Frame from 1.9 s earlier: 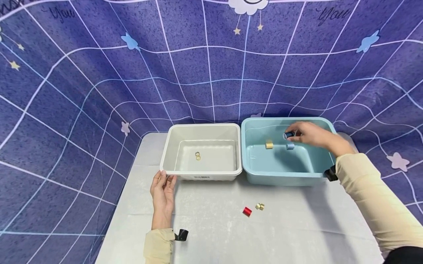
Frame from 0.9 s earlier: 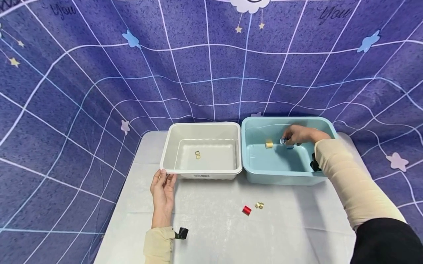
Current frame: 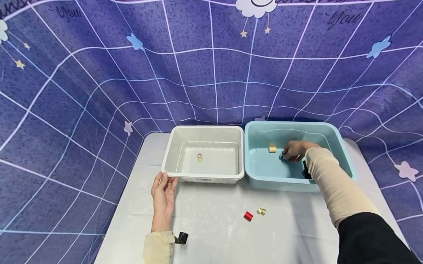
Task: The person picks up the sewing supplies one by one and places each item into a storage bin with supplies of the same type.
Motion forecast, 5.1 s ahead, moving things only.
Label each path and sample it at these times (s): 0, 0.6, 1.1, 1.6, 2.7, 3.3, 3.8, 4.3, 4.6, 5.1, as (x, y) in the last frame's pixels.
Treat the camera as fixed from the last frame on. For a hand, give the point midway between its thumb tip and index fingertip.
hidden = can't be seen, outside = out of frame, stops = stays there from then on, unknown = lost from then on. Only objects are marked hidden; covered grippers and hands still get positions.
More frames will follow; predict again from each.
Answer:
right hand: (280, 157) (281, 154) (279, 156) (281, 153) (273, 149) (268, 164) (258, 183) (254, 195) (252, 201) (252, 208)

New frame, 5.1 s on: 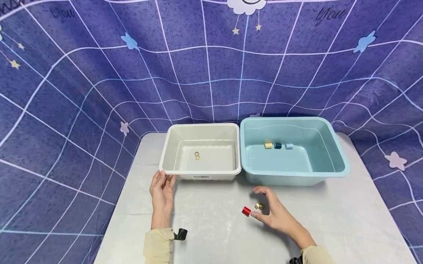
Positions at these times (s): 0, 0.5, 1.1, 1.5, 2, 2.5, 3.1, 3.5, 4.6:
gold ring thimble: (257, 206) (257, 206) (258, 205) (258, 204) (253, 200) (243, 194) (234, 167) (229, 154) (207, 134)
right hand: (249, 202) (253, 204) (252, 205) (252, 204) (247, 200) (239, 195) (226, 168) (221, 155) (202, 135)

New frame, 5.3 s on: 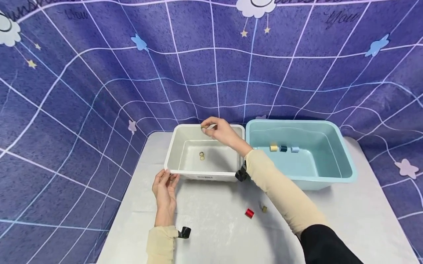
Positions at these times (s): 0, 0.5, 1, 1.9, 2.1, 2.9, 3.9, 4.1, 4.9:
gold ring thimble: (204, 130) (200, 130) (198, 140) (205, 154) stops
right hand: (197, 129) (195, 129) (195, 141) (202, 154) (203, 154) (201, 150) (190, 143) (191, 142) (201, 152)

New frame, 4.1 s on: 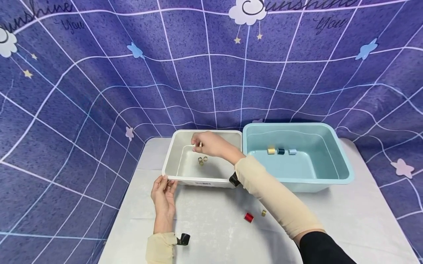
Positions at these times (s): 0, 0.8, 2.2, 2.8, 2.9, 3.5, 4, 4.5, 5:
right hand: (188, 147) (198, 156) (241, 198) (263, 206) (263, 208) (256, 214) (247, 217) stops

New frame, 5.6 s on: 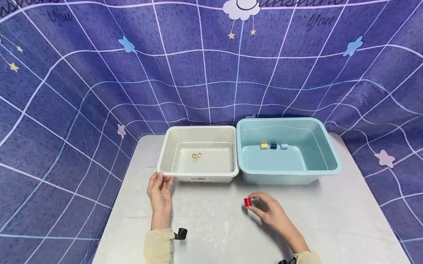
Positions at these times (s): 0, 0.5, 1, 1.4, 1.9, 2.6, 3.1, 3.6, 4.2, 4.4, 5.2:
red thread spool: (248, 202) (250, 196) (260, 186) (269, 168) (272, 146) (263, 134) (258, 136) (253, 144) (246, 155) (244, 153) (243, 153)
right hand: (244, 204) (247, 198) (257, 188) (268, 170) (270, 149) (260, 136) (254, 138) (248, 147) (242, 156) (240, 154) (246, 146)

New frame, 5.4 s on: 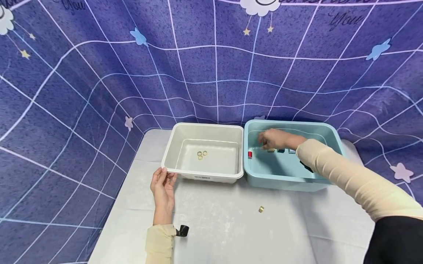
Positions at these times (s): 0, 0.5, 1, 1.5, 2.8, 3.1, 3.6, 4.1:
right hand: (256, 147) (256, 154) (259, 159) (258, 174) (261, 198) (259, 200) (256, 206) (256, 208)

